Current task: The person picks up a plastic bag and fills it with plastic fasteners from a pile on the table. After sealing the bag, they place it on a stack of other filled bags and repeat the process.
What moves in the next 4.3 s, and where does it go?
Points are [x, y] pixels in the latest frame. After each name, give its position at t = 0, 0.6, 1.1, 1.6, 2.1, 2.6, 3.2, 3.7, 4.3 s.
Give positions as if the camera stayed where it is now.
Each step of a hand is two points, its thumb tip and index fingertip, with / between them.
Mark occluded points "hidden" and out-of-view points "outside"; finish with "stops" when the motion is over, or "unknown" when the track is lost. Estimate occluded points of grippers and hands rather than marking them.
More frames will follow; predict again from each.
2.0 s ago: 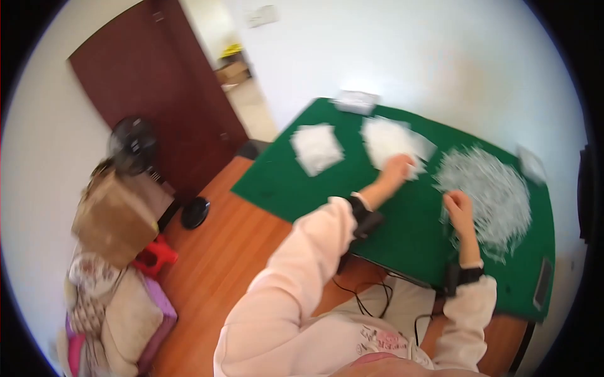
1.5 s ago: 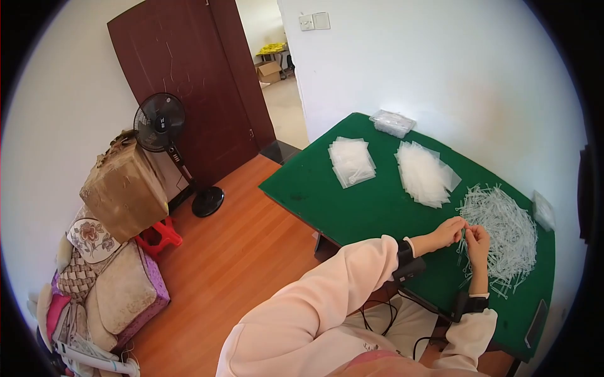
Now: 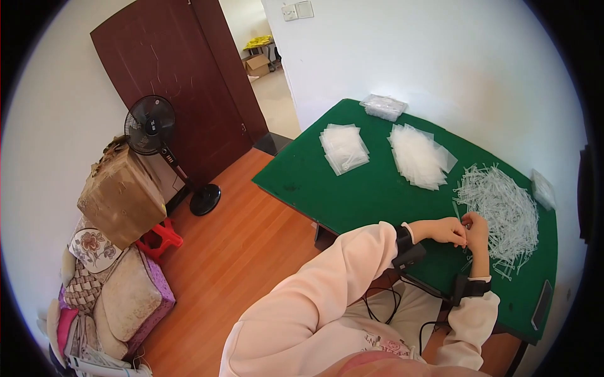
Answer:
small bunch of clear plastic fasteners: [462, 221] [465, 224] [469, 224] [468, 219] [456, 194] [453, 200] [462, 212] [480, 212] [475, 209]
left hand: [464, 244]/[461, 248] [465, 239]/[463, 245] [467, 222]/[470, 224] [467, 220]/[469, 222] [454, 193]/[458, 193] [453, 189]/[455, 187] [460, 201]/[462, 193] [459, 225]/[462, 215] [477, 209]/[479, 201]
right hand: [463, 226]/[466, 219] [467, 226]/[467, 220] [470, 218]/[472, 216] [472, 217]/[472, 211] [477, 213]/[480, 205] [454, 230]/[457, 219] [462, 218]/[467, 206] [485, 210]/[487, 200] [483, 207]/[477, 203]

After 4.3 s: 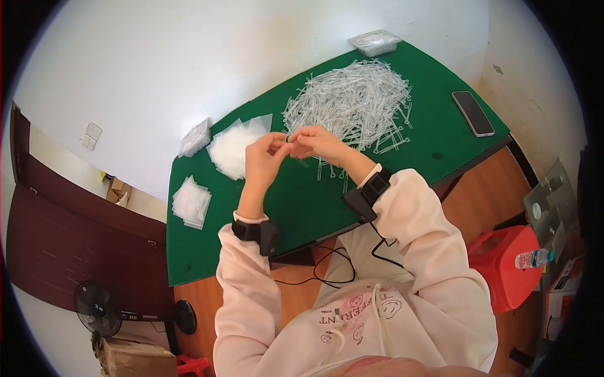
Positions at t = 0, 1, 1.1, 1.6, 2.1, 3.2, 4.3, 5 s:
small bunch of clear plastic fasteners: [292, 144] [330, 119] [323, 122] [319, 124] [306, 137] hidden [313, 142] [316, 143]
left hand: [289, 146]/[285, 138] [314, 164]/[307, 167] [307, 156]/[300, 161] [317, 157]/[310, 162] [312, 141]/[310, 139] [319, 156]/[311, 154] [313, 165]/[300, 144] unknown
right hand: [299, 134]/[292, 137] [334, 104]/[327, 105] [330, 107]/[321, 108] [325, 109]/[317, 112] [309, 122]/[302, 126] unknown

